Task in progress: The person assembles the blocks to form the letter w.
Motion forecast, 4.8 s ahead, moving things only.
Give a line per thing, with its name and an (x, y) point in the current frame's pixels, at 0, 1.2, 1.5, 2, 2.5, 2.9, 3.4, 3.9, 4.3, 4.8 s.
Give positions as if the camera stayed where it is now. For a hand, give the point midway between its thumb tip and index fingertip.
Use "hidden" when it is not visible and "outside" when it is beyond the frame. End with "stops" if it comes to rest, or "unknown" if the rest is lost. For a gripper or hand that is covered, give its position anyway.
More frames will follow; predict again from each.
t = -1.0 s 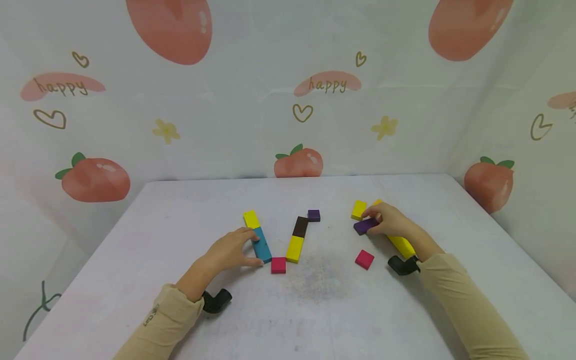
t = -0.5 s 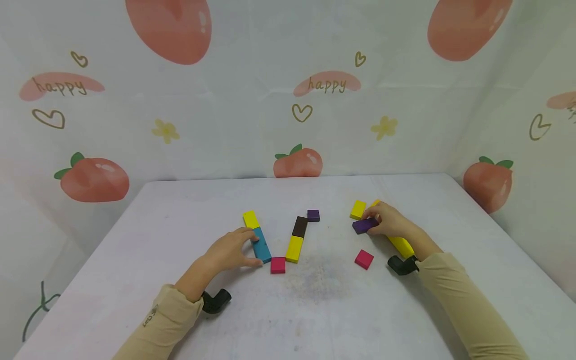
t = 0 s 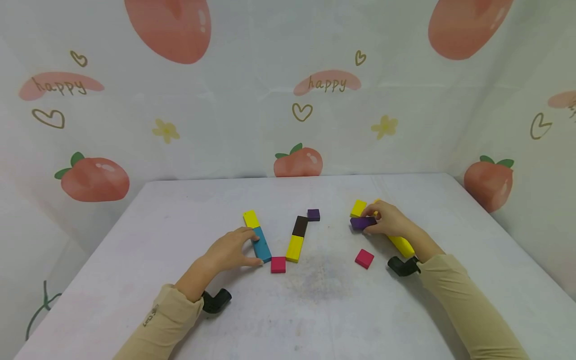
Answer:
purple rectangular block: (363, 223) (341, 225) (336, 227) stops
right hand: (363, 226) (341, 230) (336, 231) (331, 231) (330, 228) stops

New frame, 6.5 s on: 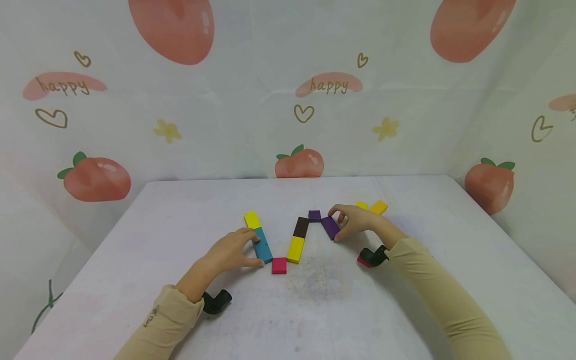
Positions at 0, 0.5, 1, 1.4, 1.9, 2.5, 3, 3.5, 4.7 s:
short yellow block: (362, 205) (362, 205) (362, 205) (360, 210) (359, 210) (358, 213) (351, 221) (348, 231) (346, 246)
right hand: (331, 229) (342, 219) (357, 210) (357, 210) (357, 211) (355, 212) (349, 220) (346, 232) (344, 247)

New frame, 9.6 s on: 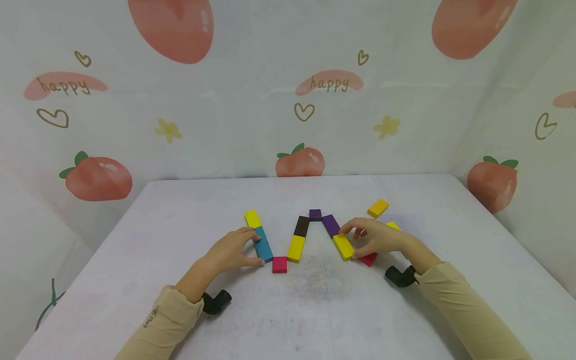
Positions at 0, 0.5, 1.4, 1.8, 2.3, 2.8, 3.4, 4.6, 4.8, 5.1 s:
long yellow block: (393, 226) (393, 226) (393, 226) (393, 226) (393, 226) (393, 226) (393, 226) (393, 226) (393, 226) (398, 240)
right hand: (345, 247) (348, 245) (364, 260) (366, 260) (365, 263) (364, 264) (364, 265) (395, 237) stops

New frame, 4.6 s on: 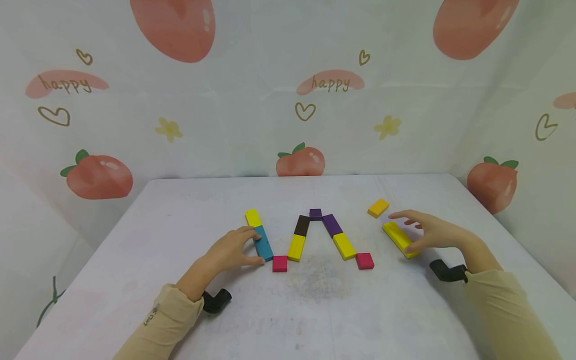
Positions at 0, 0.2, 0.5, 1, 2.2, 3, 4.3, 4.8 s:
long yellow block: (400, 239) (400, 239) (399, 239) (400, 240) (396, 238) (382, 235) (377, 237) (376, 237)
right hand: (396, 237) (399, 238) (398, 240) (398, 242) (391, 242) (377, 237) (371, 240) (372, 238)

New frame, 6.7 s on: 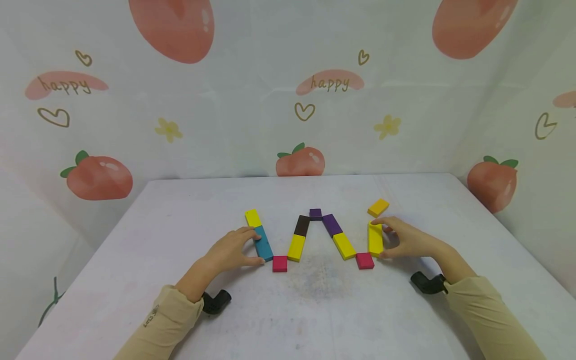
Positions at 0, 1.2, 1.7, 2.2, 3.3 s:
right hand: (375, 242) (375, 244) (376, 238) (383, 214) (378, 207)

